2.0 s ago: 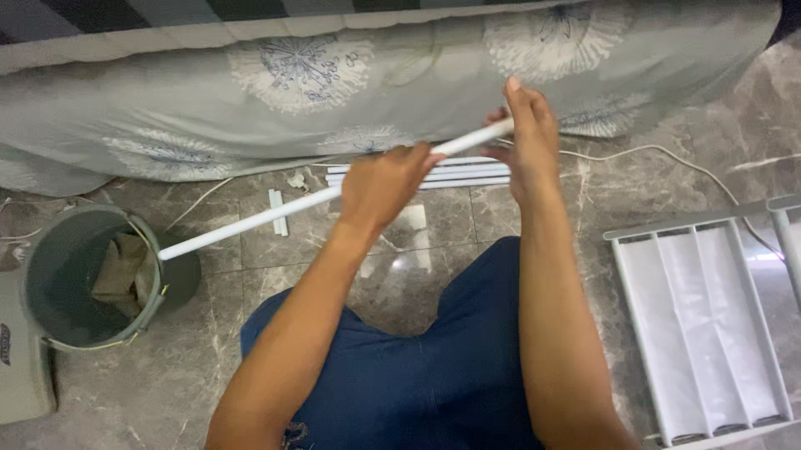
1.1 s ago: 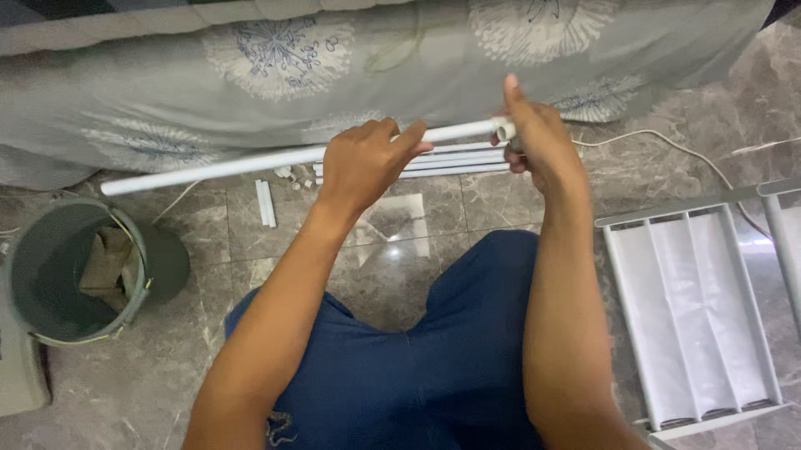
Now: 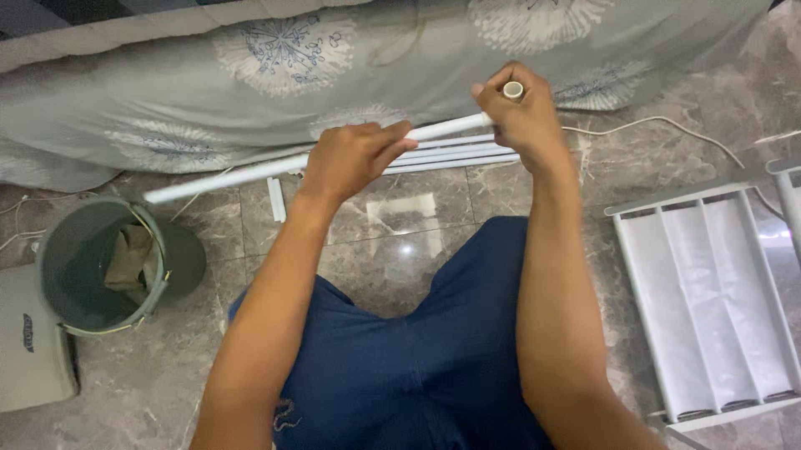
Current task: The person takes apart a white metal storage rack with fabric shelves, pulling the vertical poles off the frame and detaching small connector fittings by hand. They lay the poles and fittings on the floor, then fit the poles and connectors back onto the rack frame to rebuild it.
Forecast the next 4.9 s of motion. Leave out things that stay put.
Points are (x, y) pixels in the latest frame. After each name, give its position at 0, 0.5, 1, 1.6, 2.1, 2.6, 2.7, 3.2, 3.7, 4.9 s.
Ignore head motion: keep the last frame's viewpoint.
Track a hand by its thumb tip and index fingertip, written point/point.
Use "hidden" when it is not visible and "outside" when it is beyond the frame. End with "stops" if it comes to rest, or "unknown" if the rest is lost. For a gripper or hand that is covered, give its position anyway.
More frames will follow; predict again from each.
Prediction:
long white pole: (319, 159) (383, 178) (434, 186) (416, 176) (426, 176) stops
cream plastic connector fittings: (511, 95) (552, 103) (560, 130) (513, 128) (444, 125) (324, 153) (307, 154) (296, 160) (298, 172) (298, 172)
left hand: (406, 143)/(402, 131) (428, 170)/(439, 153) (489, 179)/(503, 168) (476, 171)/(483, 160) (404, 106)/(415, 125) (333, 153)/(329, 141) (315, 155)/(311, 142) (312, 166)/(304, 140) (403, 125)/(396, 105) unknown
right hand: (492, 85)/(501, 88) (533, 88)/(535, 96) (534, 122)/(536, 130) (486, 127)/(490, 135) (428, 134)/(443, 120) (369, 165)/(372, 132) (395, 170)/(397, 152) (480, 232)/(478, 227) (673, 251)/(664, 234) unknown

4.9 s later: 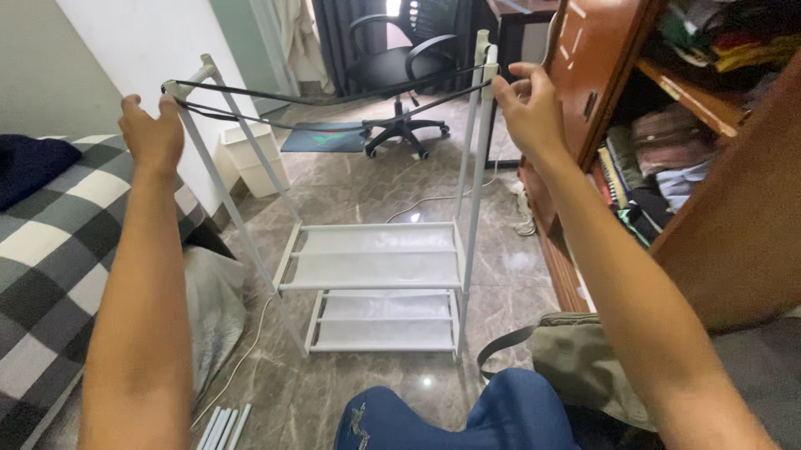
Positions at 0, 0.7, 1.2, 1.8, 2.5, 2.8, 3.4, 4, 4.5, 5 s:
thin black strap frame: (332, 100) (314, 48) (270, 219) outside outside outside outside hidden hidden hidden
short white tube: (491, 55) (491, 55) (491, 55) (491, 55) (491, 55) (491, 55) (491, 55) (491, 55) (491, 55) (514, 67)
cream plastic T-connector: (489, 74) (489, 74) (489, 74) (489, 74) (489, 74) (489, 74) (489, 74) (489, 74) (489, 74) (502, 86)
left hand: (172, 63)/(133, 60) (80, 8)/(105, 30) (62, 277)/(76, 280) outside outside outside (292, 304)/(303, 300) (451, 151)/(447, 140) (478, 132)/(465, 114) (506, 93)/(499, 86)
right hand: (497, 84)/(510, 72) outside (393, 167)/(393, 164) (283, 359)/(285, 363) (233, 424)/(235, 426) (332, 385)/(334, 388) (454, 250)/(453, 241) (505, 184)/(505, 174) (521, 82)/(513, 87) (517, 71)/(498, 72)

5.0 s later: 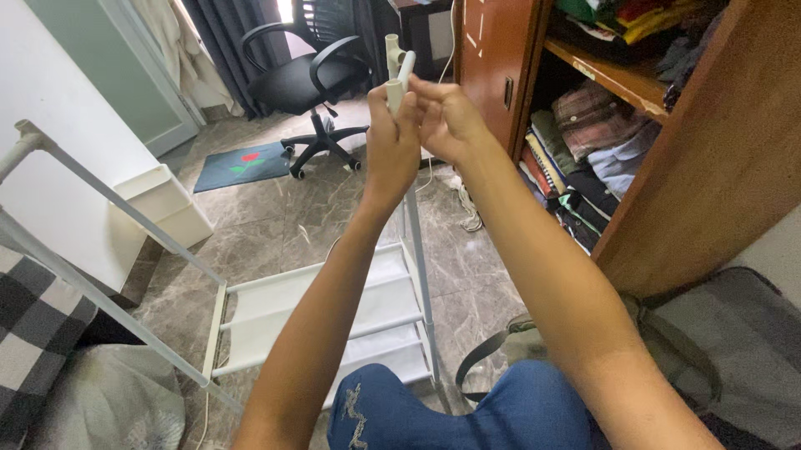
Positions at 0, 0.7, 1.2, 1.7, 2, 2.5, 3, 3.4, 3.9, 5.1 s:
short white tube: (407, 67) (465, 75) (481, 75) (477, 76) (477, 80) (480, 78) (470, 78) (552, 52) (446, 98) (429, 78)
cream plastic T-connector: (396, 95) (403, 85) (415, 84) (412, 84) (408, 89) (408, 87) (399, 89) (373, 92) (388, 94) (398, 78)
left hand: (407, 97)/(398, 89) (402, 83)/(423, 98) (409, 87)/(432, 100) (407, 86)/(432, 98) (402, 92)/(426, 105) (402, 90)/(427, 105) (398, 92)/(421, 105) (375, 94)/(397, 116) (370, 99)/(406, 99) (379, 94)/(407, 87)
right hand: (415, 69)/(394, 72) (460, 68)/(452, 66) (474, 65)/(471, 59) (474, 62)/(471, 63) (474, 71)/(470, 50) (483, 63)/(481, 64) (486, 74)/(481, 50) (580, 40)/(564, 29) (416, 83)/(419, 84) (401, 85)/(406, 75)

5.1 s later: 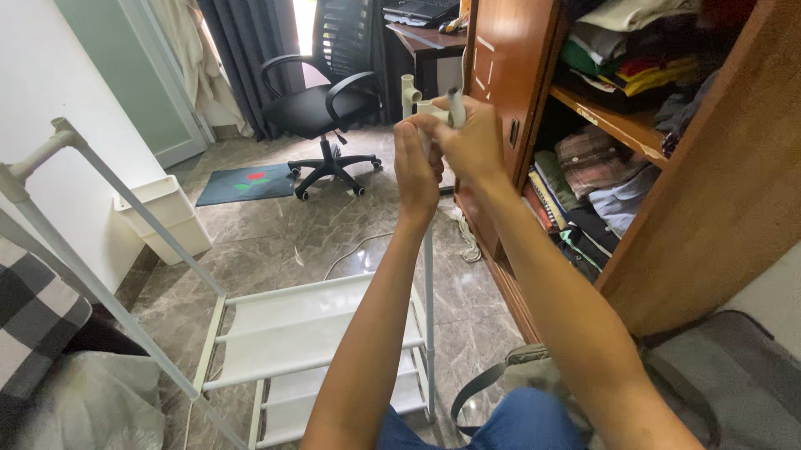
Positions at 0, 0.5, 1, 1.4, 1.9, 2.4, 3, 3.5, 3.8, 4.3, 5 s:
short white tube: (457, 115) (504, 93) (466, 97) (476, 102) (405, 80) (400, 83) (420, 78) (430, 83) (419, 98) (406, 74) (408, 77)
cream plastic T-connector: (428, 112) (483, 73) (437, 98) (460, 106) hidden hidden hidden hidden hidden hidden hidden
left hand: (406, 126)/(430, 121) (407, 124)/(430, 124) (408, 121)/(428, 124) (395, 125)/(422, 126) (400, 122)/(425, 122) (409, 101)/(405, 96) (417, 108)/(415, 105) (414, 111)/(408, 109) (414, 113)/(411, 105) (415, 110)/(412, 107) (425, 111)/(416, 102)
right hand: (425, 119)/(430, 111) (496, 60)/(483, 63) (434, 90)/(434, 94) (437, 68)/(446, 86) (380, 91)/(410, 88) (385, 97)/(407, 105) (424, 118)/(438, 103) (416, 99)/(405, 83) (412, 95)/(403, 73) (384, 95)/(425, 106) (412, 110)/(410, 99)

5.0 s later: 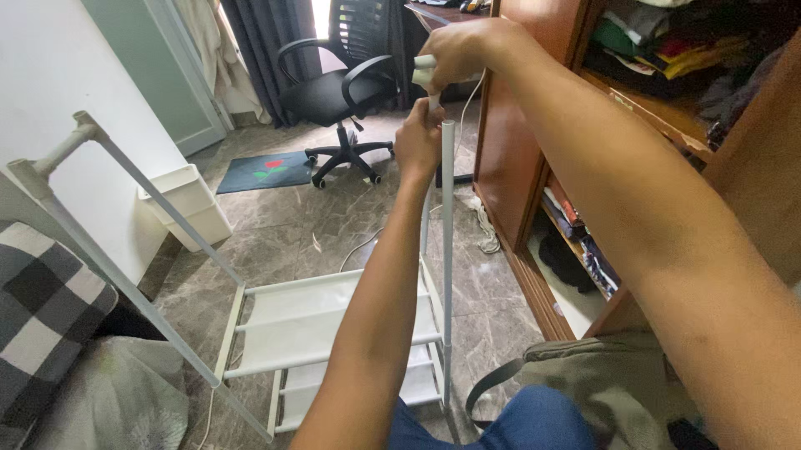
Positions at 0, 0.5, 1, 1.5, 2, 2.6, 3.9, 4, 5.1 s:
short white tube: (427, 61) (426, 45) (421, 52) (424, 71) (382, 158) (316, 296) outside outside outside
cream plastic T-connector: hidden hidden hidden hidden hidden (337, 297) outside outside outside
cream plastic T-connector: (428, 81) (433, 79) (431, 83) (430, 81) hidden hidden outside outside outside
left hand: (445, 98)/(435, 88) (443, 96)/(435, 90) (443, 94)/(434, 92) (439, 98)/(433, 94) (432, 100)/(432, 104) (322, 309)/(327, 291) outside outside outside
right hand: (431, 97)/(429, 85) (418, 95)/(442, 71) (422, 89)/(441, 90) (450, 89)/(438, 74) unknown

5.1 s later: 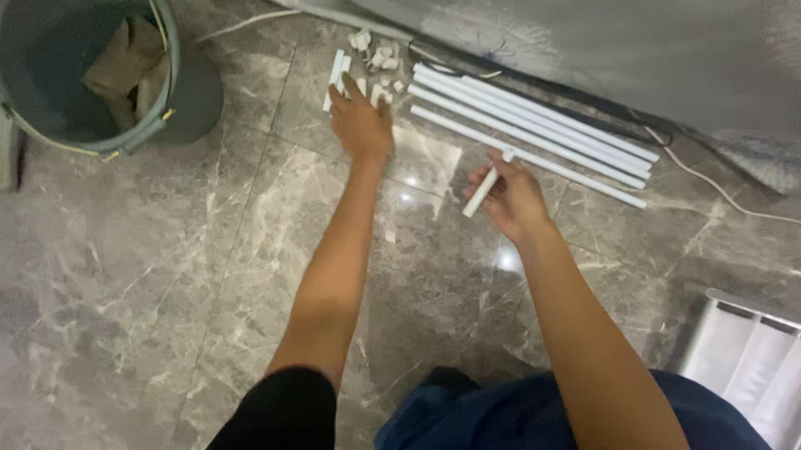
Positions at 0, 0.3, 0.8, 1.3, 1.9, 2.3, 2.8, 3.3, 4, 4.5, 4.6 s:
short white tube: (487, 184) (452, 175) (306, 74) (337, 69) (356, 103) hidden hidden hidden hidden hidden hidden
left hand: (384, 98)/(351, 77) (444, 204)/(442, 176) (303, 84)/(295, 59) (330, 80)/(325, 62) (674, 146)/(695, 126) outside outside outside outside outside outside
right hand: (501, 159)/(488, 156) (453, 160)/(442, 156) (454, 184)/(442, 189) (450, 188)/(437, 196) (784, 245)/(740, 216) unknown

